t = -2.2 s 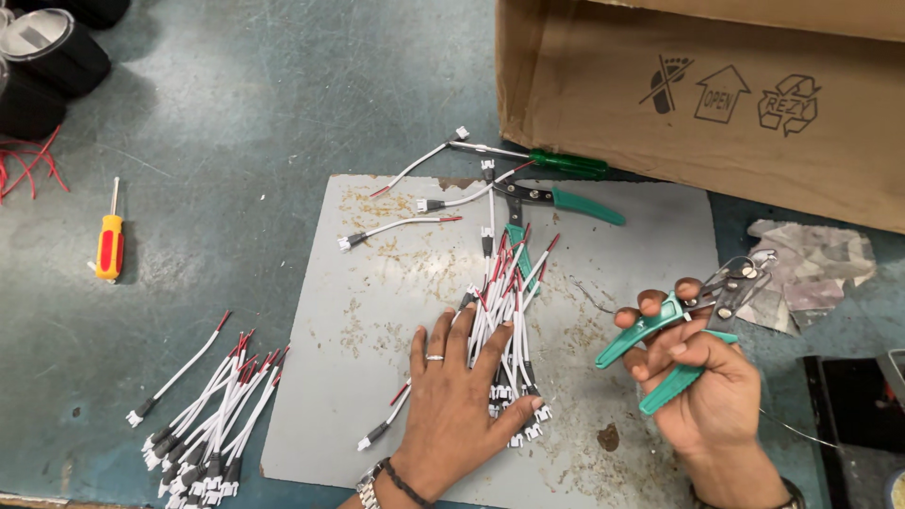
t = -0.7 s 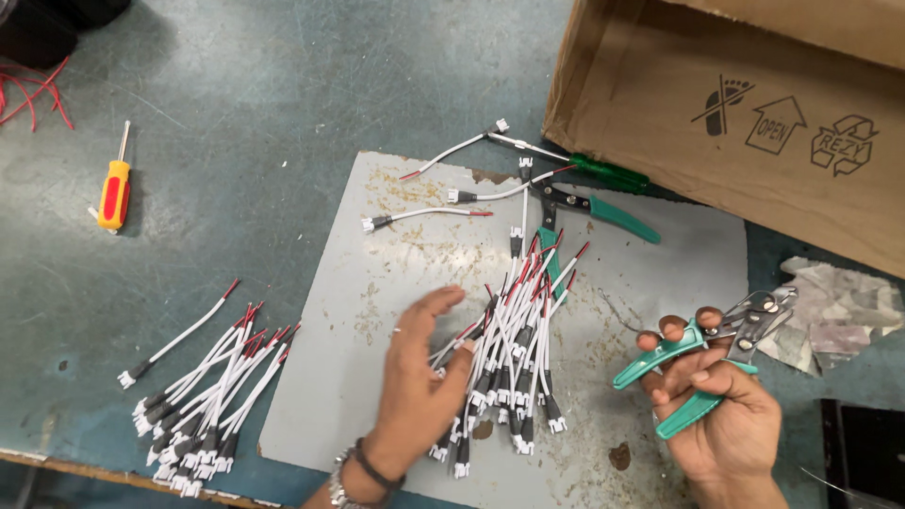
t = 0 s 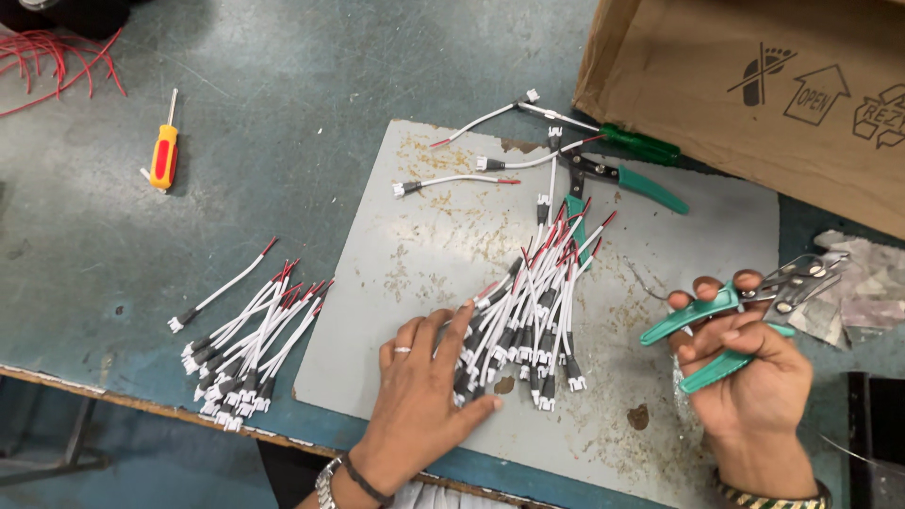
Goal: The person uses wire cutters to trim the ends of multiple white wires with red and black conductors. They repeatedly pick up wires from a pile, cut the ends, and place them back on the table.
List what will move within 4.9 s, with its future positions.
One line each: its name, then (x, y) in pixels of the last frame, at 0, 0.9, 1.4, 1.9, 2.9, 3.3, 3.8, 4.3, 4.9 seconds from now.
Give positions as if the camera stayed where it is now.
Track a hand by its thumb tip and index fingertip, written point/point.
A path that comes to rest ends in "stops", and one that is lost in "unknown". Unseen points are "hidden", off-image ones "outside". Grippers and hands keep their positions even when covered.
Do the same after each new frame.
teal-handled wire cutters: (741, 312) (748, 308) (750, 309) (745, 311) (737, 310) (740, 310) (748, 308) (761, 307) (761, 314)
white wire with connector: hidden (472, 277) (472, 277) (472, 277) (451, 370) (453, 374) (245, 312) hidden hidden
left hand: (495, 405)/(461, 305) (393, 333)/(397, 310) (411, 339)/(435, 334) (407, 314)/(435, 296) (457, 367)/(457, 359) (463, 371)/(459, 363) (254, 298)/(244, 304) (493, 360)/(441, 299) (495, 364)/(454, 305)
right hand: (735, 338)/(745, 300) (744, 330)/(757, 293) (748, 330)/(762, 292) (742, 332)/(758, 297) (727, 334)/(738, 297) (727, 334)/(741, 298) (739, 336)/(754, 294) (750, 328)/(771, 290) (749, 332)/(766, 291)

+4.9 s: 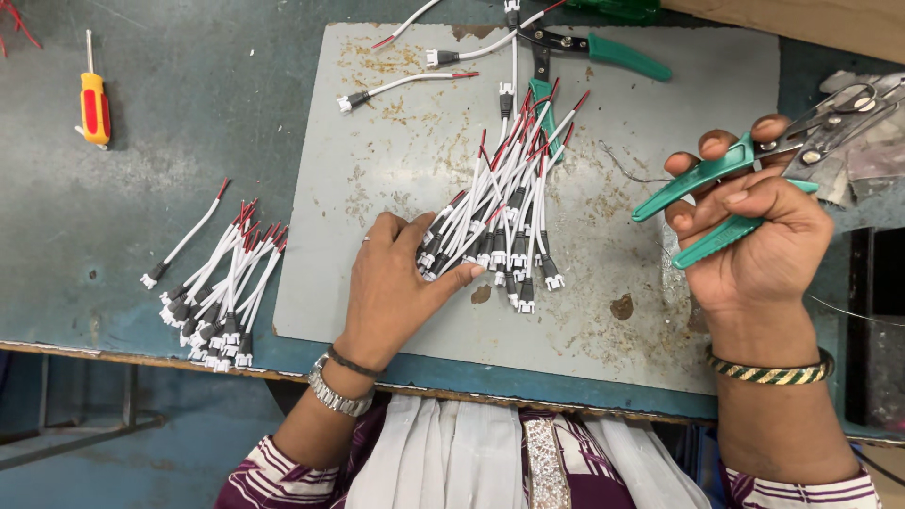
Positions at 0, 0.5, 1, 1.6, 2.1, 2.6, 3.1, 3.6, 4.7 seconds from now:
teal-handled wire cutters: (755, 174) (750, 174) (753, 171) (753, 169) (753, 173) (753, 178) (750, 175) (724, 171) (679, 160)
bunch of white connector wires: (450, 229) (420, 214) (418, 209) (416, 201) (414, 203) (411, 208) (419, 210) (433, 197) (440, 239)
left hand: (478, 273)/(430, 220) (436, 231)/(398, 203) (425, 221)/(396, 199) (423, 217)/(393, 197) (421, 218)/(393, 197) (425, 230)/(381, 204) (412, 231)/(392, 206) (430, 224)/(405, 209) (464, 227)/(481, 197)
right hand: (742, 196)/(762, 147) (738, 197)/(757, 150) (744, 195)/(764, 147) (749, 195)/(766, 153) (748, 195)/(766, 150) (738, 206)/(760, 155) (734, 200)/(751, 155) (706, 198)/(721, 142) (661, 185)/(672, 151)

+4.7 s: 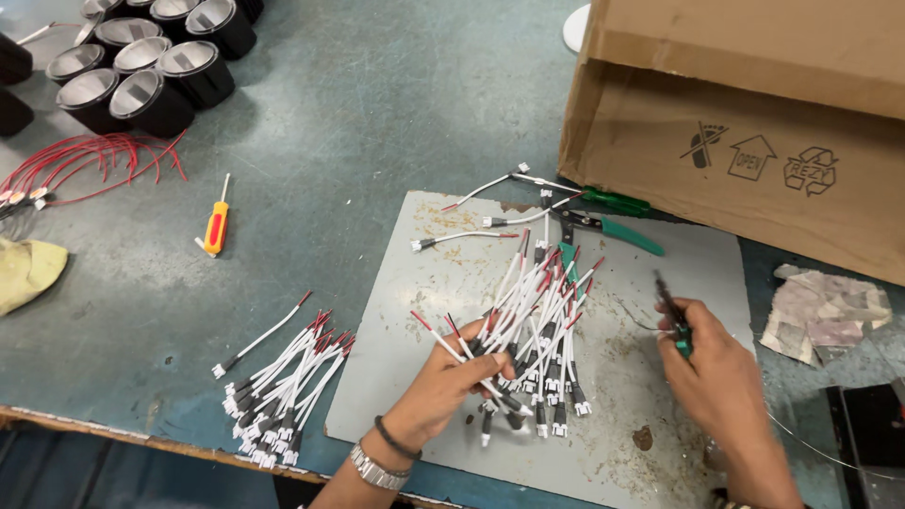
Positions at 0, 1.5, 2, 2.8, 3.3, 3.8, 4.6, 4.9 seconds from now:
teal-handled wire cutters: (676, 320) (672, 340) stops
bunch of white connector wires: (477, 365) (509, 357) (510, 357) (475, 360) (486, 381) (512, 383) (521, 392) (513, 392)
white wire with connector: hidden hidden (550, 392) (565, 403) (565, 400) (655, 381) (682, 410) (748, 431)
white wire with connector: hidden hidden hidden hidden hidden hidden (561, 382) (596, 391)
left hand: (500, 356)/(513, 332) (522, 349)/(539, 350) (515, 344)/(530, 350) (485, 361)/(502, 370) (501, 391)/(511, 391) (520, 400)/(511, 391) (533, 409)/(526, 393) (525, 410)/(522, 389)
right hand: (663, 338)/(669, 311) (534, 359)/(532, 325) (546, 365)/(532, 345) (567, 391)/(551, 380) (569, 387)/(559, 377) (580, 370)/(586, 347) (600, 376)/(603, 367) (661, 391)/(662, 378)

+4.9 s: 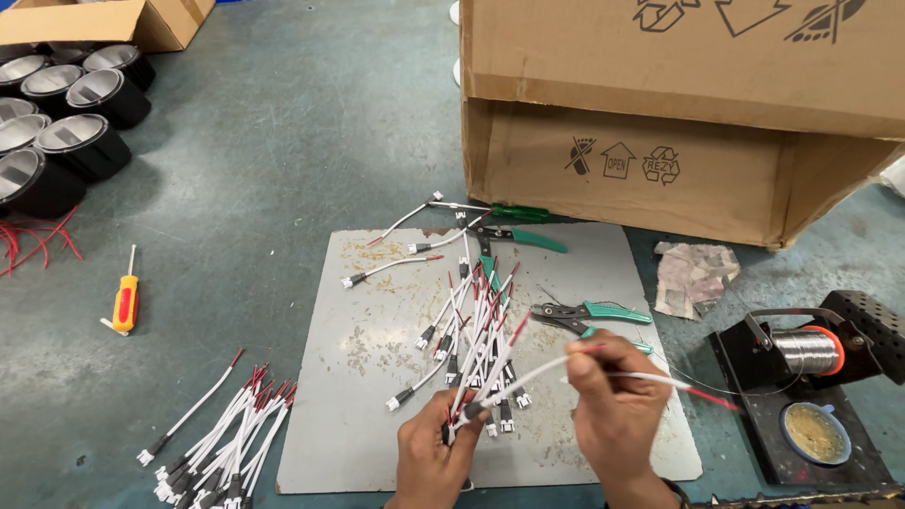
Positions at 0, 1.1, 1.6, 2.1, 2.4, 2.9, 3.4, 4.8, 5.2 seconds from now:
bunch of white connector wires: (464, 400) (418, 424) (424, 423) (415, 429) (410, 430) (415, 420) (417, 410) (379, 416) (64, 489)
white wire with connector: (651, 378) (562, 370) (554, 359) (543, 354) (535, 354) (529, 376) (467, 427) (412, 438) (280, 399)
white wire with connector: (530, 376) (537, 433) (537, 429) (535, 421) (528, 421) (517, 422) hidden hidden hidden
left hand: (477, 415)/(471, 396) (442, 414)/(445, 407) (438, 410)/(446, 403) (433, 408)/(446, 399) (429, 410)/(442, 400) (439, 397)/(439, 390) (443, 413)/(433, 397) (385, 424)/(395, 411) (112, 457)/(107, 458)
right hand: (581, 362)/(580, 352) (544, 369)/(528, 378) (549, 360)/(529, 364) (542, 353)/(520, 362) (536, 351)/(514, 366) (482, 407)/(485, 408) (417, 443)/(423, 419) (421, 425)/(413, 433) (268, 414)/(258, 413)

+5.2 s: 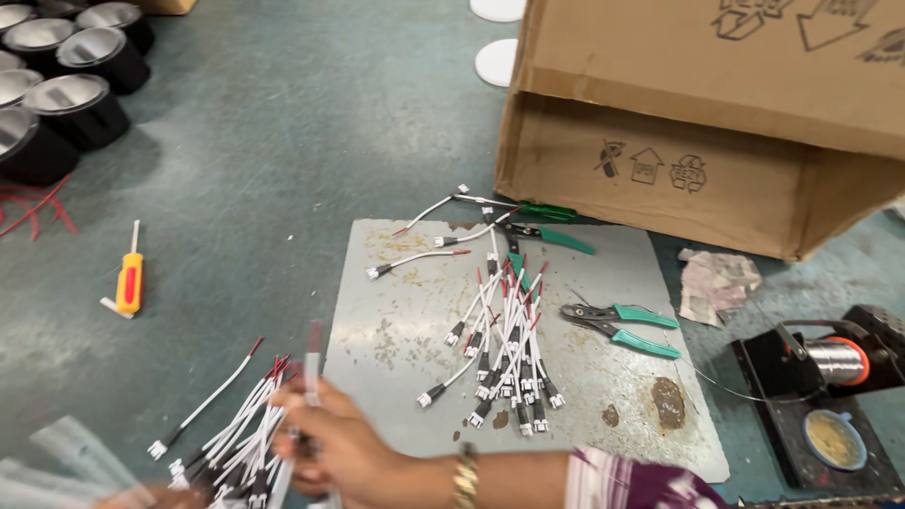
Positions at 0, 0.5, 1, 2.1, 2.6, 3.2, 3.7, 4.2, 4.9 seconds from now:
bunch of white connector wires: (71, 478) outside outside outside outside outside (355, 392) (481, 396) (501, 443)
white wire with connector: (311, 389) (273, 359) (272, 407) stops
white wire with connector: hidden hidden hidden hidden outside (511, 373) (458, 341) hidden hidden
left hand: (123, 445)/(115, 446) outside outside outside outside outside (360, 385)/(405, 359) (498, 384)/(521, 407) (539, 480)/(532, 493)
right hand: (292, 404)/(279, 402) (249, 379)/(259, 339) (326, 333)/(343, 263) (392, 485)/(383, 483) outside (571, 387)/(569, 367) (526, 391)/(522, 375) (522, 474)/(510, 451) (476, 446)/(466, 447)

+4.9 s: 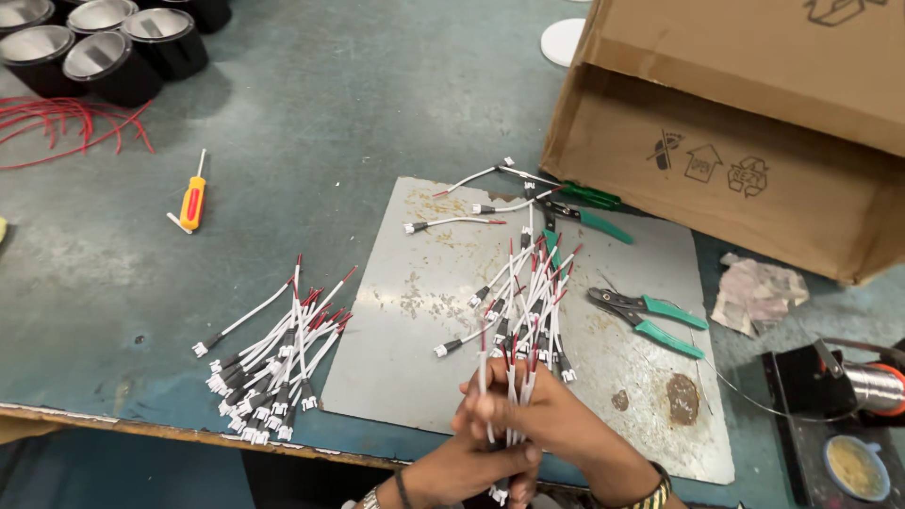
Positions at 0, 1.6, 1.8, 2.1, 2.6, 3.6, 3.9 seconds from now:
bunch of white connector wires: (506, 410) (407, 220) (417, 212) (447, 204) (409, 359) (410, 302) (481, 182)
white wire with connector: (474, 177) hidden (624, 207) (670, 212) (641, 344) (636, 337) (681, 293)
white wire with connector: (454, 219) (454, 219) (454, 219) (465, 227) (484, 350) (459, 291) hidden
left hand: (537, 452)/(529, 463) (430, 208)/(432, 214) (444, 211)/(436, 212) (457, 222)/(441, 210) (455, 364)/(449, 362) (445, 311)/(454, 314) (498, 192)/(477, 198)

